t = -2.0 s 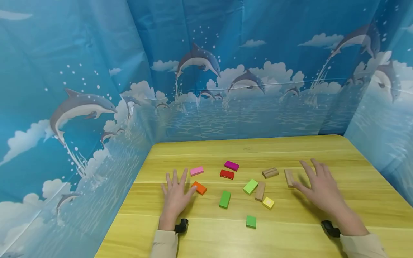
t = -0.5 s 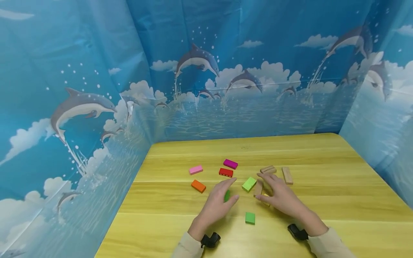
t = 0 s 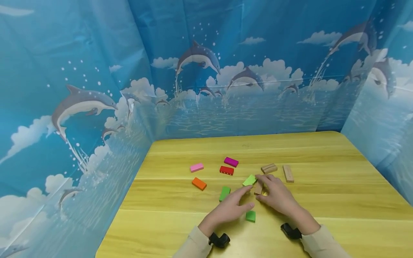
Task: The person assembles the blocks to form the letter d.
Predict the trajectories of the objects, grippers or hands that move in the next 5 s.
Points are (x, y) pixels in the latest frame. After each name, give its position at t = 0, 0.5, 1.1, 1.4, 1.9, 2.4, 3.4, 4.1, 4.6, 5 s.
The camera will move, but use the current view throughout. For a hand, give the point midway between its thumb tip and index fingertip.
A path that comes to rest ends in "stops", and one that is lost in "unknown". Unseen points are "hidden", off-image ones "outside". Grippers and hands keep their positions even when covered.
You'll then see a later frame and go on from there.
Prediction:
wooden block: (258, 188) (259, 187) (260, 194) (261, 198) (263, 199) stops
left hand: (262, 193) (265, 195) (267, 199) (268, 200) (272, 206) unknown
right hand: (265, 186) (267, 186) (267, 193) (268, 197) (271, 197) (272, 198) (275, 181) (289, 169) (292, 168) (293, 170)

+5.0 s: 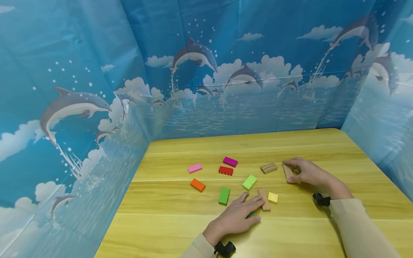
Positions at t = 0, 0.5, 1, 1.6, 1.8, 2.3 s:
wooden block: (288, 173) (289, 173) (290, 172) (288, 171) (288, 171) (278, 171)

